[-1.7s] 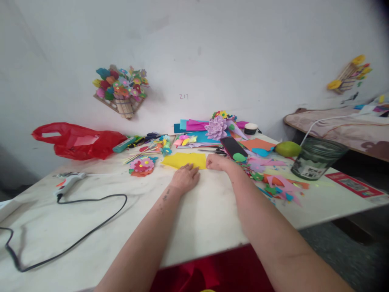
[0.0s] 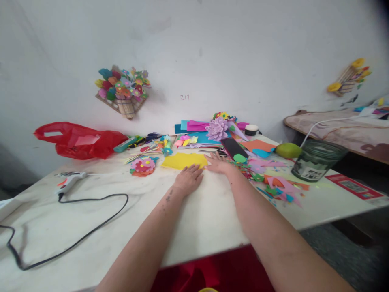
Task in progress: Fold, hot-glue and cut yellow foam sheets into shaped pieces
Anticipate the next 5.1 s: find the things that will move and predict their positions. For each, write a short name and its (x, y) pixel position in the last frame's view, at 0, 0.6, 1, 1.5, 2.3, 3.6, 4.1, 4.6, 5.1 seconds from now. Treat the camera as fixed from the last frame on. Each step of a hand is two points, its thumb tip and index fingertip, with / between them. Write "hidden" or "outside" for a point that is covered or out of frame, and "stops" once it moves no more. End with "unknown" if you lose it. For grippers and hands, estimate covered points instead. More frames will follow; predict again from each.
yellow foam sheet: (185, 161) (186, 161) (186, 160) (186, 160) (189, 159) (193, 160) stops
left hand: (203, 176)/(203, 170) (202, 175)/(203, 170) (203, 175)/(195, 169) (201, 175)/(195, 169) (194, 171)/(194, 168) (181, 172)/(182, 171) (180, 173)/(180, 171) stops

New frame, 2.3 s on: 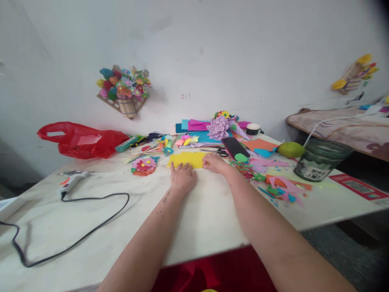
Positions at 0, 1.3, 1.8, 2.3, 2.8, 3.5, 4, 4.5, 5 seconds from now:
left hand: (195, 171)/(195, 168) (181, 171)/(183, 171) (181, 172)/(181, 171) (181, 173)/(180, 171) (181, 173)/(180, 173) (181, 172)/(178, 173) (180, 171)/(178, 174) (179, 171)/(177, 174) (179, 171)/(175, 174)
right hand: (205, 165)/(204, 167) (194, 168)/(193, 168) (194, 170)/(194, 169) (191, 171)/(191, 170) (190, 171)/(191, 171) (190, 171)/(191, 170) (190, 170)/(193, 171) stops

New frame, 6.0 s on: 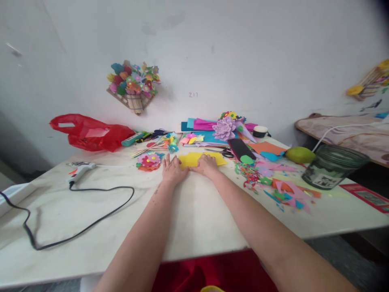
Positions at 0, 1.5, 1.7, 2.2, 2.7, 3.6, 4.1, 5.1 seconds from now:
left hand: (187, 167)/(180, 163) (178, 168)/(172, 160) (174, 167)/(169, 159) (185, 165)/(178, 154) (184, 167)/(179, 160) (198, 172)/(199, 163) unknown
right hand: (189, 168)/(198, 168) (192, 168)/(197, 171) (192, 168)/(197, 171) (190, 169)/(195, 171) (198, 169)/(203, 168) (202, 166)/(205, 157) (207, 160)/(209, 155) (212, 165)/(212, 158)

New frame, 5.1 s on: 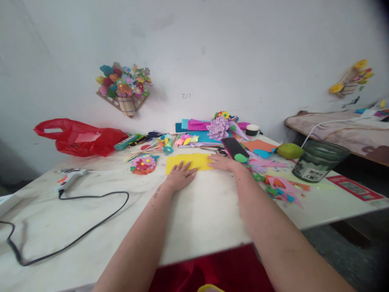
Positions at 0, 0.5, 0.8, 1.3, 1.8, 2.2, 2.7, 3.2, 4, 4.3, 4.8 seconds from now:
right hand: (208, 165)/(208, 158) (209, 167)/(206, 160) (204, 164)/(201, 163) (202, 169)/(197, 170) (202, 167)/(199, 169) (201, 167)/(199, 168) (195, 169)/(193, 170) (193, 169)/(194, 169) (194, 169)/(196, 169) (193, 168)/(196, 169) (190, 168)/(196, 169)

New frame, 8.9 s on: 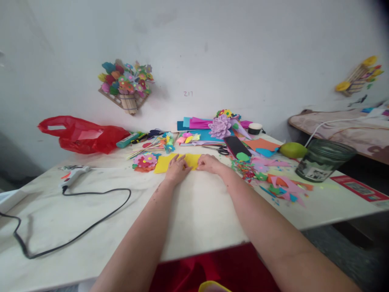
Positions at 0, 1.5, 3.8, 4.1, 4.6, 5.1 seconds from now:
left hand: (190, 168)/(188, 170) (194, 170)/(191, 171) (200, 168)/(190, 168) (200, 168)/(191, 159) (199, 168)/(190, 158) (186, 169)/(179, 159)
right hand: (198, 169)/(200, 169) (209, 168)/(209, 168) (206, 170)/(211, 167) (207, 169)/(207, 154) unknown

